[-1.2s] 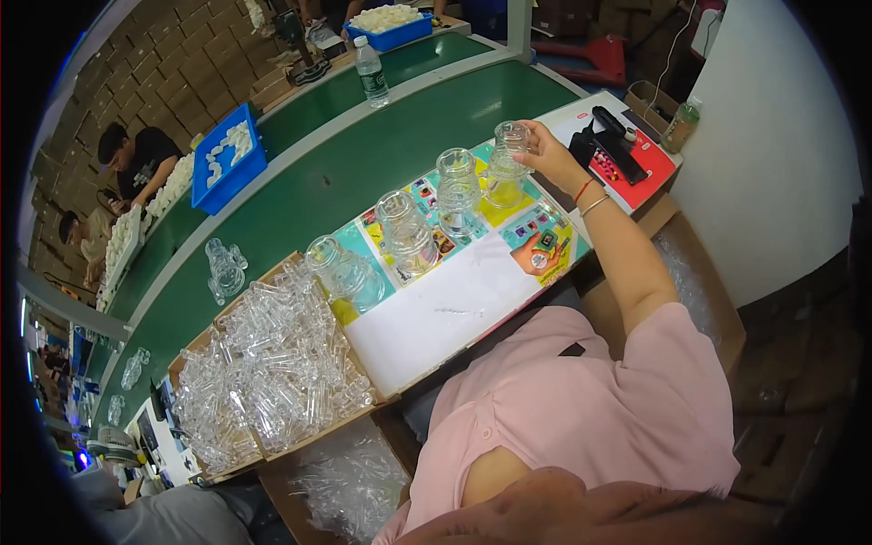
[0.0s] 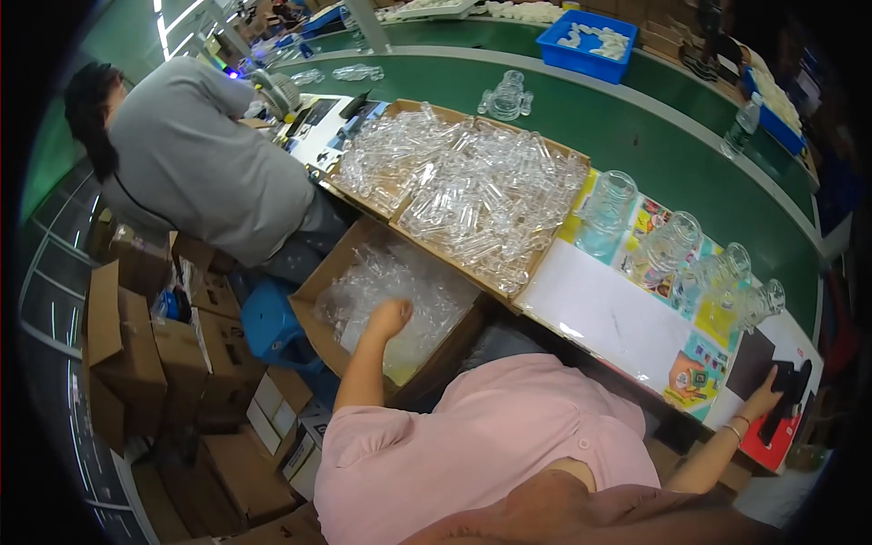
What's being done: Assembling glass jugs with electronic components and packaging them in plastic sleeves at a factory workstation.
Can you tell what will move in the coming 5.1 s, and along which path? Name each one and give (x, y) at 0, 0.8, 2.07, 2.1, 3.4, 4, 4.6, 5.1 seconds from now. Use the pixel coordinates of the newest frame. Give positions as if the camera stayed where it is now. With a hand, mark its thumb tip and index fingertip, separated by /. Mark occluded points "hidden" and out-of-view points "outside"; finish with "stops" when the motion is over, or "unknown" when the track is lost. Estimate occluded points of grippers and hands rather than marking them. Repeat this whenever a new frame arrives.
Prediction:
black glue bottle with nozzle: (786, 383) (768, 398) (758, 367) (766, 370) (716, 393) (713, 396) (694, 419) (668, 429)
clear tube-shaped part with rounded end: hidden hidden (655, 331) (658, 333) (676, 338) (661, 330) (641, 345) (649, 353)
left hand: (407, 308)/(407, 303) (399, 155)/(386, 148) (624, 347)/(631, 314) (627, 348)/(634, 316) (634, 362)/(640, 334) (630, 347)/(646, 331) (628, 362)/(632, 320) (627, 357)/(628, 318)
right hand: (777, 366)/(781, 371) (759, 388)/(765, 383) (764, 402)/(776, 360) (774, 401)/(785, 359) (722, 413)/(730, 370) (707, 399)/(725, 374) (666, 432)/(717, 406) (642, 450)/(689, 425)

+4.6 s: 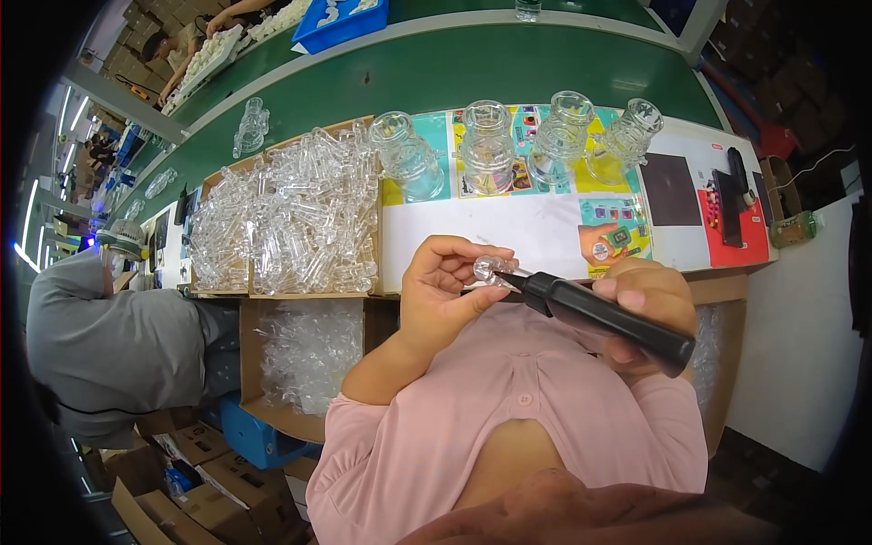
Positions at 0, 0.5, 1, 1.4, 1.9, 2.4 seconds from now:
black glue bottle with nozzle: (609, 320) (587, 342) (595, 307) (608, 204) (616, 225) (628, 228)
clear tube-shaped part with rounded end: (501, 271) (516, 272) (502, 249) (494, 234) (467, 203) (459, 217)
left hand: (502, 293)/(476, 251) (498, 288)/(471, 252) (492, 275)/(463, 254) (480, 243)/(462, 214) (471, 210)/(462, 193) (395, 223)/(384, 211)
right hand: (581, 352)/(623, 299) (571, 378)/(598, 338) (578, 352)/(607, 292) (632, 188)/(615, 189) (636, 210)/(616, 214) (644, 216)/(627, 217)

